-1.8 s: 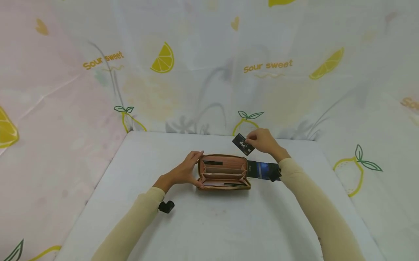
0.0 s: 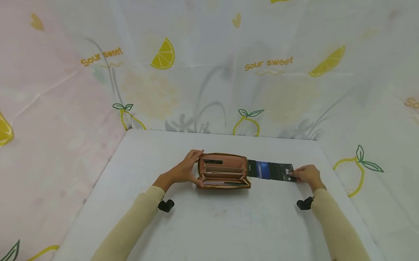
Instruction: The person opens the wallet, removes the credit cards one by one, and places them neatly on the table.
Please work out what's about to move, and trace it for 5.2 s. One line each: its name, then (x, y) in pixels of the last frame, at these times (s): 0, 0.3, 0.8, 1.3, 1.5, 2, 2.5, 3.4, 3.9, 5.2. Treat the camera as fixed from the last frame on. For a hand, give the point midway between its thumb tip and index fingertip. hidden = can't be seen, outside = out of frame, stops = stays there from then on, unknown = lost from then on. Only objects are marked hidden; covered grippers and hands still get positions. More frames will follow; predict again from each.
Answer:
black VIP card: (213, 162) (213, 162) (213, 162) (213, 162) (213, 162) (209, 162) (209, 161) (220, 150) (257, 144) (303, 176)
right hand: (291, 175) (290, 176) (253, 151) (211, 154) (207, 158) (208, 160) (207, 160) (219, 147) (258, 142) (307, 176)

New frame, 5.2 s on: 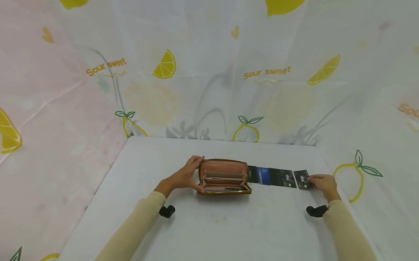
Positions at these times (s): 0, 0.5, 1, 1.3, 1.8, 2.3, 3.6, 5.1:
black VIP card: hidden hidden hidden hidden hidden hidden (230, 193) (263, 185)
right hand: (307, 181) (304, 182) (286, 168) (251, 169) (229, 188) (233, 190) (237, 192) (264, 186)

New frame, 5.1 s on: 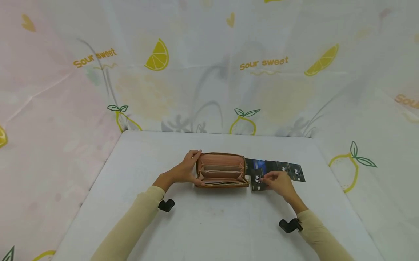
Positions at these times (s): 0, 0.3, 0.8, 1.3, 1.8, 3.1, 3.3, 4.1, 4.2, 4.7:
black VIP card: (259, 180) (256, 186) (251, 187) stops
plain black card: hidden hidden hidden hidden hidden (231, 174) (242, 170) (267, 186) (266, 188) (263, 188)
right hand: (260, 180) (258, 187) (253, 189) (252, 185) (228, 181) (236, 176) (246, 172) (269, 184) (269, 186) (266, 188)

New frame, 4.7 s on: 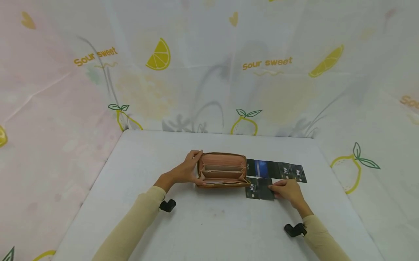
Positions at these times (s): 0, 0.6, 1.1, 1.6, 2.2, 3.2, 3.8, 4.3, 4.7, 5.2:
white card: hidden hidden hidden hidden (207, 183) (207, 182) (217, 173) (255, 168) (278, 174) (284, 191)
right hand: (268, 189) (264, 187) (220, 181) (209, 184) (203, 185) (205, 185) (221, 176) (257, 168) (280, 175) (287, 191)

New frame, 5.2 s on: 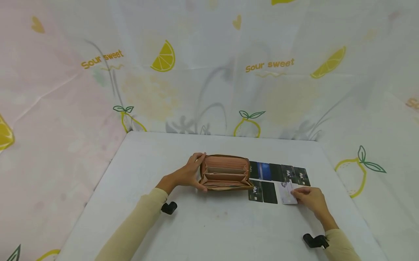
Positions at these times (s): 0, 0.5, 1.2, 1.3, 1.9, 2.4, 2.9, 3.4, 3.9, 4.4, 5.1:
teal card with black stripe: hidden hidden hidden hidden hidden (222, 184) (223, 185) (225, 184) (235, 176) (278, 178) (298, 196)
right hand: (290, 194) (286, 196) (253, 179) (242, 181) (226, 190) (229, 184) (227, 184) (230, 184) (238, 178) (282, 178) (302, 195)

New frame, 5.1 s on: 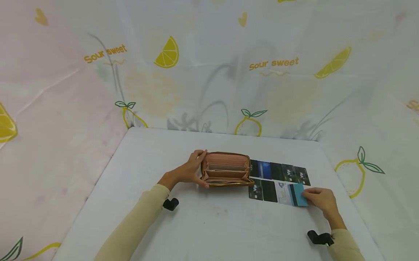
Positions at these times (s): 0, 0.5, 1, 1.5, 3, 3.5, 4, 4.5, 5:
plain black card: hidden hidden hidden hidden hidden (212, 182) (213, 177) (240, 170) (283, 172)
right hand: (302, 194) (300, 196) (302, 196) (294, 194) (211, 184) (214, 182) (216, 181) (242, 171) (287, 173)

